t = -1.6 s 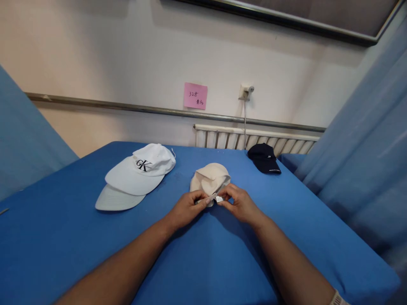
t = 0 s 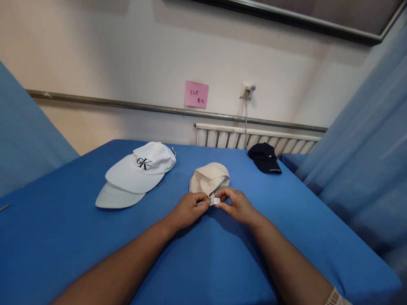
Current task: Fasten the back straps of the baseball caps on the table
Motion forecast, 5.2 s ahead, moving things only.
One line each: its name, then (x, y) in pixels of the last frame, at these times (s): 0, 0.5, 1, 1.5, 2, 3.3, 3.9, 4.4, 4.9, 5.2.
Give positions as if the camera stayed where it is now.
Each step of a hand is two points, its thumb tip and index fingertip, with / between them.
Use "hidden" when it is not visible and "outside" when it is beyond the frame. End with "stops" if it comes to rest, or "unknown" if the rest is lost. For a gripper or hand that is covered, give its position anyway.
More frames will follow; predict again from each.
left hand: (211, 202)/(207, 211) (210, 202)/(207, 212) (213, 202)/(208, 213) (212, 202)/(213, 205) (212, 202)/(212, 206) (212, 205)/(214, 199) (208, 204)/(208, 203) (207, 204)/(209, 201) (209, 199)/(208, 198) (207, 195)/(205, 191)
right hand: (217, 205)/(217, 201) (217, 205)/(216, 201) (216, 205)/(217, 201) (217, 202)/(219, 198) (216, 204)/(218, 200) (214, 205)/(217, 199) (220, 196)/(221, 195) (213, 205)/(213, 201) (217, 194)/(220, 195) (218, 188)/(214, 195)

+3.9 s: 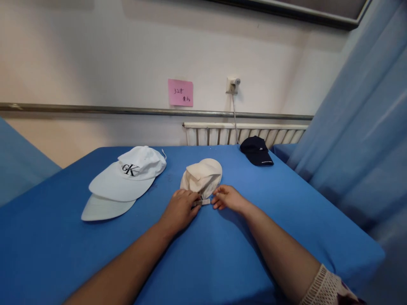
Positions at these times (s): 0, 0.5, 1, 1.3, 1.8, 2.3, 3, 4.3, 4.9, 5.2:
left hand: (200, 205)/(201, 204) (199, 205)/(201, 202) (201, 200)/(200, 199) (198, 196)/(196, 192) (201, 196)/(203, 192) (201, 193)/(202, 190) (202, 193)/(203, 189) (205, 201)/(207, 190) (197, 190)/(198, 189) (196, 189)/(197, 188)
right hand: (212, 195)/(213, 195) (206, 206)/(206, 201) (210, 194)/(212, 195) (209, 188)/(206, 196) (207, 195)/(208, 191) (206, 194)/(206, 192) (205, 198)/(207, 193) (206, 191)/(208, 198) (205, 198)/(204, 190) (203, 199)/(204, 188)

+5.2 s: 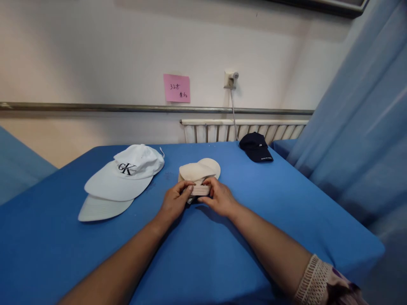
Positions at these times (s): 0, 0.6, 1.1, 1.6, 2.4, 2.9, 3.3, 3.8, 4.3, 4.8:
left hand: (193, 187)/(195, 186) (199, 196)/(199, 188) (197, 193)/(196, 199) (201, 199)/(198, 204) (201, 213)/(201, 210) (202, 209)/(198, 216) (199, 213)/(200, 214) (199, 205)/(193, 211) (200, 211)/(198, 215) (196, 209)/(197, 213)
right hand: (202, 197)/(202, 186) (204, 192)/(204, 195) (203, 198)/(202, 194) (201, 199)/(202, 201) (207, 211)/(207, 212) (209, 210)/(208, 211) (210, 209)/(207, 210) (206, 207)/(205, 208) stops

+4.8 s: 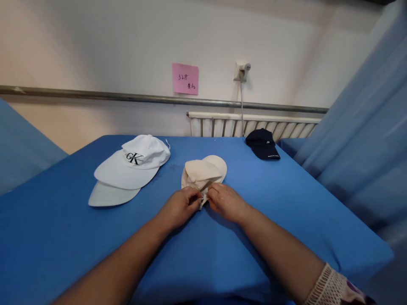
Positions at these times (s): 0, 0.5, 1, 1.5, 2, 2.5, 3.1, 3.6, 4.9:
left hand: (201, 201)/(202, 205) (201, 202)/(202, 204) (207, 205)/(205, 196) (203, 197)/(204, 200) (206, 202)/(210, 196) (206, 195)/(204, 200) (207, 201)/(202, 204) (205, 195)/(200, 201) (204, 193)/(201, 197)

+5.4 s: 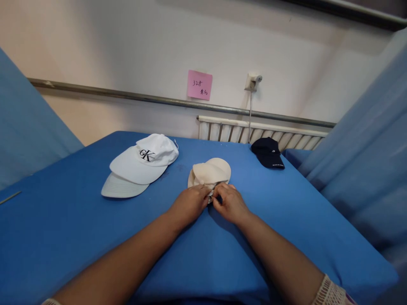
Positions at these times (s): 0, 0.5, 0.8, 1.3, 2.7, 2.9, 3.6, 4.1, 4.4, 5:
left hand: (212, 199)/(215, 198) (209, 192)/(205, 190) (211, 195)/(207, 190) (211, 194)/(208, 190) (210, 195)/(210, 191) (213, 199)/(215, 192) (211, 212)/(213, 212) (202, 195)/(200, 191) (208, 205)/(205, 199) (208, 211)/(211, 208)
right hand: (214, 198)/(214, 199) (214, 196)/(214, 198) (215, 196)/(215, 198) (218, 195)/(216, 193) (217, 200)/(216, 196) (215, 201)/(215, 197) (231, 204)/(227, 203) (218, 203)/(215, 201) (221, 211)/(214, 202) (222, 210)/(216, 206)

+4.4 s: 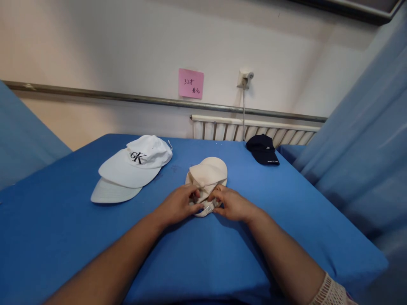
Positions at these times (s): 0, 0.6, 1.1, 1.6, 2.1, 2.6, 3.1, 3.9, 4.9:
left hand: (203, 206)/(199, 201) (203, 213)/(206, 210) (203, 211)/(202, 209) (202, 212)/(202, 210) (203, 211)/(202, 210) (195, 188)/(193, 184) (201, 187)/(195, 189) (207, 199)/(207, 191) (201, 193)/(197, 191)
right hand: (216, 212)/(209, 203) (217, 211)/(211, 207) (215, 214)/(209, 205) (216, 211)/(212, 208) (215, 208)/(212, 207) (213, 198)/(210, 197) (209, 200)/(212, 193) (208, 202)/(204, 195) (213, 198)/(214, 197)

